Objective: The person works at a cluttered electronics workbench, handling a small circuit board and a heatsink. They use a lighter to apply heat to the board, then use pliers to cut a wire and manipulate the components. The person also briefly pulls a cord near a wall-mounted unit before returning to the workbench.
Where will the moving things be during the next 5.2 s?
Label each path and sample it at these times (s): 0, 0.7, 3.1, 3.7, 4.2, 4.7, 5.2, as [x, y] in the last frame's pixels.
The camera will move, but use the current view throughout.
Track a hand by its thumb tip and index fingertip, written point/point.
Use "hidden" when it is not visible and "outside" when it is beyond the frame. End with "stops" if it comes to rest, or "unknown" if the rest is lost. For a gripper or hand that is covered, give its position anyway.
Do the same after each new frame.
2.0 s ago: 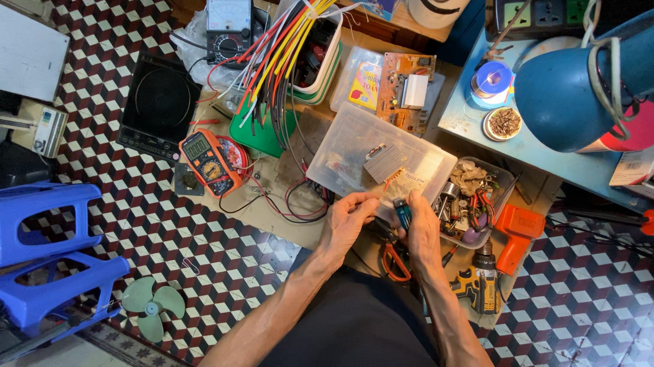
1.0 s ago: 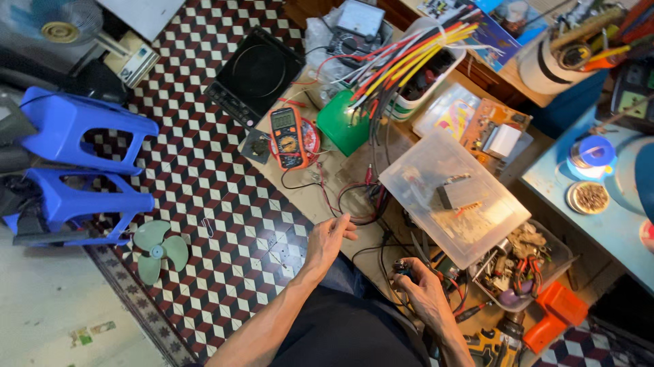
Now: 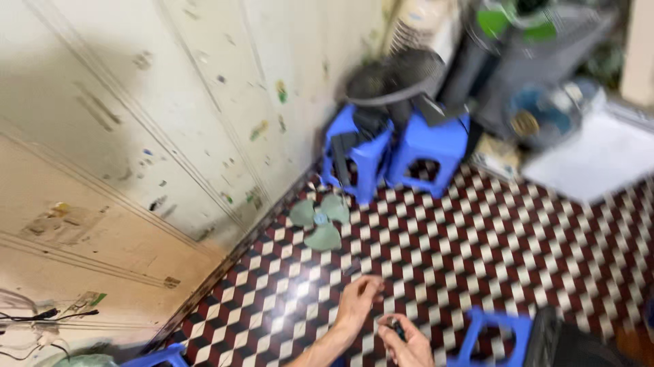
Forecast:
blue lighter: [396, 330] hidden hidden outside outside outside outside
left hand: [376, 281]/[383, 284] [372, 33]/[359, 28] [398, 13]/[387, 10] outside outside outside outside
right hand: [382, 328]/[380, 322] [376, 143]/[376, 145] unknown

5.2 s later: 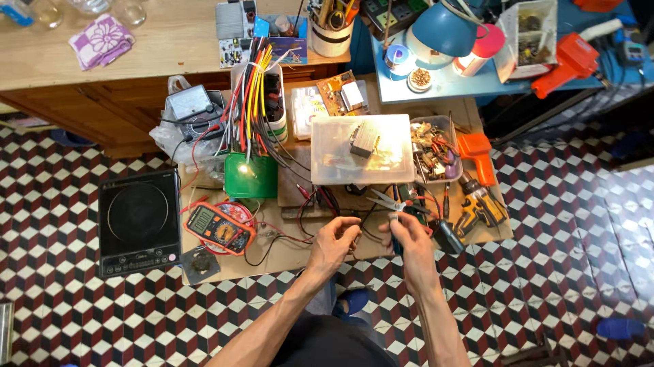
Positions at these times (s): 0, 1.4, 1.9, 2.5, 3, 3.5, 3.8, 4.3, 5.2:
blue lighter: [396, 239] hidden hidden [376, 171] [379, 172] [378, 172] [377, 174] [394, 178] [390, 176]
left hand: [356, 227]/[360, 220] [359, 180]/[364, 177] [356, 179]/[360, 177] stops
right hand: [396, 224]/[389, 217] [374, 158]/[376, 176] [374, 158]/[376, 179] [379, 154]/[379, 172] [382, 153]/[378, 171] [380, 153]/[375, 169] [380, 157]/[375, 173] [398, 156]/[387, 171] [385, 168]/[380, 174]

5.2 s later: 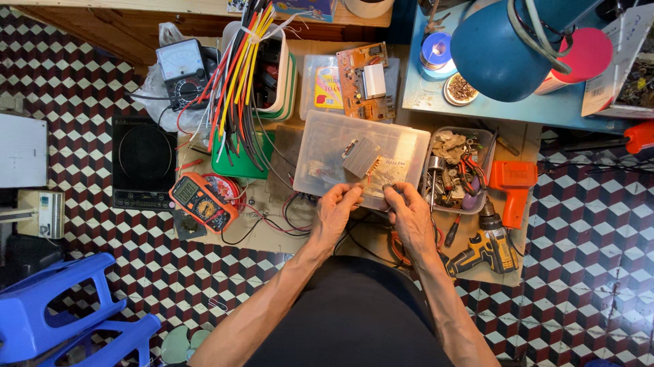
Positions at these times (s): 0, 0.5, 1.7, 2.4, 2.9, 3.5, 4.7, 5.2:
blue lighter: [393, 199] [383, 188] [415, 220] [413, 218] [410, 182] [411, 198] [414, 190] [412, 198]
small grey transformer with copper windings: [361, 158] [361, 158] [363, 165] [364, 163] [368, 164] [371, 167] [375, 164] [376, 164]
left hand: [357, 189]/[361, 187] [359, 190]/[361, 187] [372, 191]/[365, 145] [372, 192]/[363, 144] [374, 198]/[367, 145] [377, 202]/[370, 146] stops
right hand: [388, 189]/[384, 191] [392, 171]/[379, 189] [401, 216]/[403, 215] [396, 216]/[398, 216] [393, 172]/[393, 173] [407, 173]/[401, 177] [397, 177]/[397, 179] [404, 176]/[398, 180]

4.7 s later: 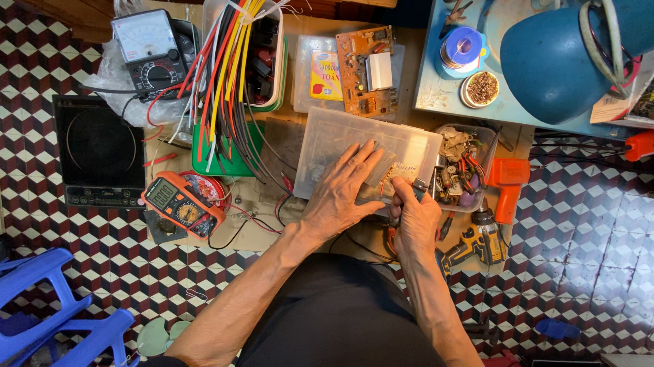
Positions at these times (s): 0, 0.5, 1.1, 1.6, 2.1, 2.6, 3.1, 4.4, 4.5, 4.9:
blue lighter: [415, 194] [413, 203] [412, 204] [412, 204] [412, 205] [411, 202] [405, 204] [398, 207] [399, 206] [404, 204]
small grey transformer with copper windings: [378, 168] [379, 168] [379, 168] [378, 167] [377, 168] [373, 172] [365, 173] [350, 177] stops
left hand: [381, 209]/[378, 150] [382, 209]/[379, 149] [384, 206]/[379, 149] [386, 200]/[380, 149] [389, 197]/[382, 149] [379, 193]/[376, 152] [367, 194]/[369, 161] [356, 197]/[369, 149] stops
right hand: [399, 180]/[397, 181] [407, 180]/[399, 182] [407, 179]/[399, 181] [406, 181]/[403, 185] [407, 181]/[403, 186] [402, 180]/[396, 184] [396, 185]/[390, 189] [381, 196]/[377, 199] [382, 195]/[379, 198] [388, 193]/[384, 196]

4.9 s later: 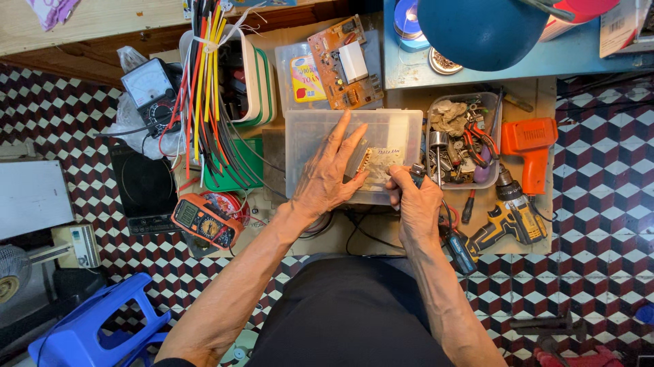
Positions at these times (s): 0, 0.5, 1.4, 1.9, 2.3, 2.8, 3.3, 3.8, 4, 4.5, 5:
blue lighter: [416, 177] [413, 188] [417, 192] [419, 190] [421, 194] [426, 189] stops
left hand: [366, 177]/[363, 124] [376, 174]/[371, 154] [375, 172]/[373, 160] [394, 170]/[387, 166] [373, 189]/[376, 179] [382, 175]/[387, 166] [379, 169]/[388, 167] [391, 170]/[400, 168] [386, 174]/[390, 167] [382, 172]/[390, 164] [378, 168]/[392, 166]
right hand: [395, 168]/[393, 172] [404, 166]/[400, 170] [409, 167]/[404, 170] [411, 165]/[406, 168] [413, 164]/[408, 169] [417, 163]/[413, 170] [415, 162]/[412, 169] [418, 164]/[412, 171] [417, 163]/[412, 169] stops

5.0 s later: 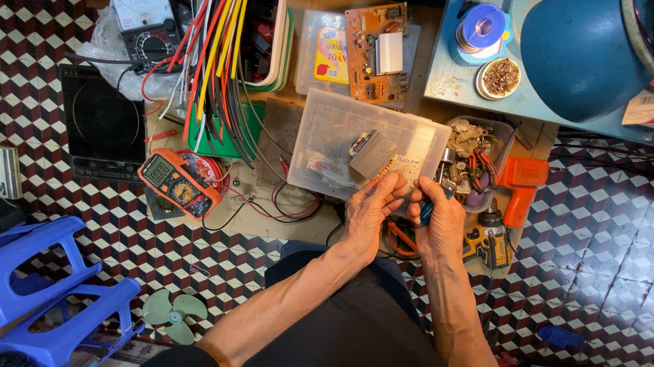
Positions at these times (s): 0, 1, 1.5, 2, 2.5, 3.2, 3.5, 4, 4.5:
blue lighter: [429, 207] [406, 200] [406, 198] [406, 203] [404, 202] hidden hidden hidden hidden
small grey transformer with copper windings: [373, 155] [369, 156] [367, 148] [371, 174] [373, 172] [386, 167] [399, 163] [435, 159] [437, 157]
left hand: [389, 179]/[398, 177] [353, 184]/[383, 122] [375, 182]/[373, 126] [378, 185]/[379, 141] [384, 183]/[382, 144] [405, 180]/[374, 143] [421, 178]/[377, 132] [456, 174]/[419, 113] [459, 168]/[421, 111]
right hand: [428, 179]/[420, 182] [399, 203]/[417, 182] [417, 195]/[415, 184] [408, 171]/[398, 159] [410, 166]/[404, 161] [425, 168]/[416, 161] [435, 166]/[425, 156] [456, 173]/[450, 167] [457, 170]/[449, 160]

